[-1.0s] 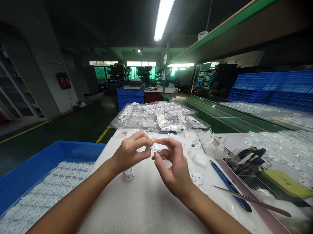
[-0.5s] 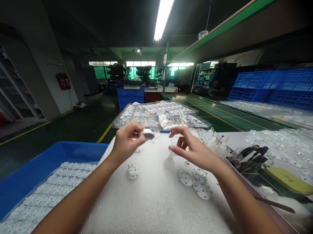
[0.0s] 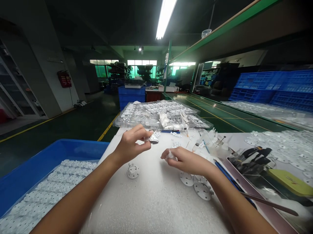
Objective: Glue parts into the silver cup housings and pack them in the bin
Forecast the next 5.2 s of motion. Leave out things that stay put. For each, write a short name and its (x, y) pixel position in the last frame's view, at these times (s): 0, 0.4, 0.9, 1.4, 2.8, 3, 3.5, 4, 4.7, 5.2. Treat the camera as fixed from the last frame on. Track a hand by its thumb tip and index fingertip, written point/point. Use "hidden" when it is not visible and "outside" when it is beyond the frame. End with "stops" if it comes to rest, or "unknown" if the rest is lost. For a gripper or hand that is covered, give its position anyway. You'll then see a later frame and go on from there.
round silver and white cup housing: (153, 139) (159, 149) (159, 152) (161, 150) (153, 146) (154, 148) stops
translucent glue squeeze bottle: (171, 158) (178, 143) (174, 146) (176, 142) (197, 147) (188, 147) (183, 148) stops
left hand: (147, 140)/(150, 139) (154, 148)/(157, 149) (156, 154)/(162, 152) (155, 150)/(154, 152) (155, 144)/(148, 144) (156, 145)/(148, 145) (156, 147)/(150, 145) stops
right hand: (168, 161)/(164, 161) (165, 143)/(163, 144) (162, 149)/(167, 151) (164, 144)/(167, 149) (194, 140)/(202, 138) (186, 143)/(197, 141) (181, 143)/(190, 142) (179, 145)/(189, 144) stops

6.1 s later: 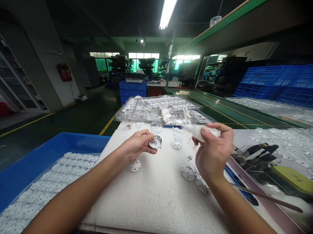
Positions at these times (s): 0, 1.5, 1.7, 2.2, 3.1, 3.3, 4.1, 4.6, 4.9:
translucent glue squeeze bottle: (202, 133) (165, 151) stops
thin metal applicator rod: hidden (223, 134) (224, 133) (224, 131) (179, 139) (177, 140) (175, 140) (248, 126) (237, 129)
right hand: (203, 126)/(206, 125) (224, 134)/(227, 135) (220, 133)/(226, 136) (224, 133)/(227, 135) (190, 142)/(191, 138) (184, 144)/(186, 138) (187, 144)/(188, 139) (259, 119)/(264, 113) (245, 124)/(248, 121)

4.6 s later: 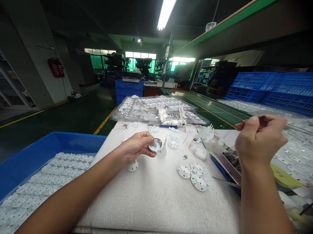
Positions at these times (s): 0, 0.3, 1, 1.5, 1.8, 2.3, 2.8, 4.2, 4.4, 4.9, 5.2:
round silver and white cup housing: (156, 145) (155, 145) (157, 145) (163, 141) (182, 131) (164, 167) (164, 168) (171, 145) (172, 143) (174, 143) (174, 140)
thin metal applicator rod: (240, 126) (230, 129) hidden hidden hidden hidden hidden hidden hidden hidden hidden
left hand: (157, 142)/(151, 141) (156, 142)/(151, 140) (156, 141)/(152, 138) (159, 143)/(160, 140) (150, 130)/(150, 122) (148, 134)/(149, 134) (154, 134)/(152, 134) (171, 144)/(170, 141) (171, 144)/(172, 139) (175, 140)/(173, 130) (175, 148)/(176, 137)
right hand: (250, 120)/(254, 114) (237, 124)/(240, 121) (219, 123)/(221, 118) (167, 144)/(166, 145) (187, 135)/(185, 135) (173, 163)/(170, 162) (173, 163)/(169, 162) (175, 144)/(176, 145) (175, 143)/(177, 143) (177, 144)/(178, 143) (179, 142)/(179, 144)

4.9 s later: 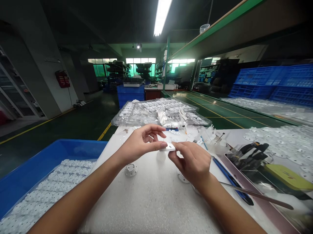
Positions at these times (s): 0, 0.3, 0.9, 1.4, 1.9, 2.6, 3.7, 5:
round silver and white cup housing: (168, 147) (168, 144) (148, 127) (153, 138) (159, 145) (158, 145) (156, 145) (152, 139)
translucent glue squeeze bottle: (161, 157) (161, 157) (160, 153) (181, 130) (182, 135) (184, 144) (179, 145) (161, 154)
left hand: (167, 144)/(167, 134) (168, 151)/(169, 140) (149, 127)/(143, 124) (156, 138)/(150, 136) (161, 145)/(155, 142) (160, 145)/(155, 143) (159, 144)/(154, 142) (154, 139)/(148, 135)
right hand: (172, 147)/(172, 146) (173, 146)/(174, 148) (160, 153)/(164, 146) (179, 134)/(180, 130) unknown

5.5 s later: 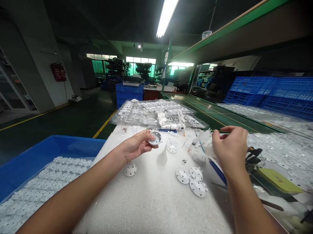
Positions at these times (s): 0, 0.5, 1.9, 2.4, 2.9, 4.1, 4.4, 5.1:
round silver and white cup housing: (155, 138) (156, 141) (158, 146) stops
thin metal applicator rod: hidden (215, 137) (177, 138) (176, 139) (176, 139) (218, 136) (226, 136) (231, 135)
left hand: (156, 139)/(152, 135) (158, 141)/(153, 137) (161, 145)/(157, 141) (160, 144)/(156, 141) (160, 144)/(156, 141) (161, 147)/(156, 144) stops
right hand: (213, 130)/(222, 131) (213, 137)/(216, 138) (187, 139)/(189, 135) (185, 141)/(187, 136) (185, 141)/(187, 136) unknown

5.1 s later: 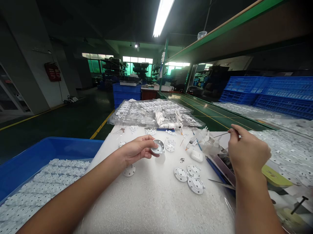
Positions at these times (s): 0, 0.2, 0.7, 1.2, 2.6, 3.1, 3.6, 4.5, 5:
round silver and white cup housing: (157, 147) (157, 147) (159, 142) (174, 154) (168, 154) (165, 151) stops
left hand: (160, 146)/(155, 142) (160, 147)/(155, 143) (161, 146)/(157, 141) (169, 158)/(174, 150) (166, 135)/(165, 136) (163, 146)/(164, 149) (166, 152)/(164, 151) (163, 146)/(165, 150) (167, 147)/(165, 144)
right hand: (232, 131)/(234, 125) (225, 132)/(227, 128) (190, 142)/(191, 133) (177, 154)/(178, 149) (176, 154)/(175, 151) (172, 152)/(170, 150) (171, 153)/(171, 153) stops

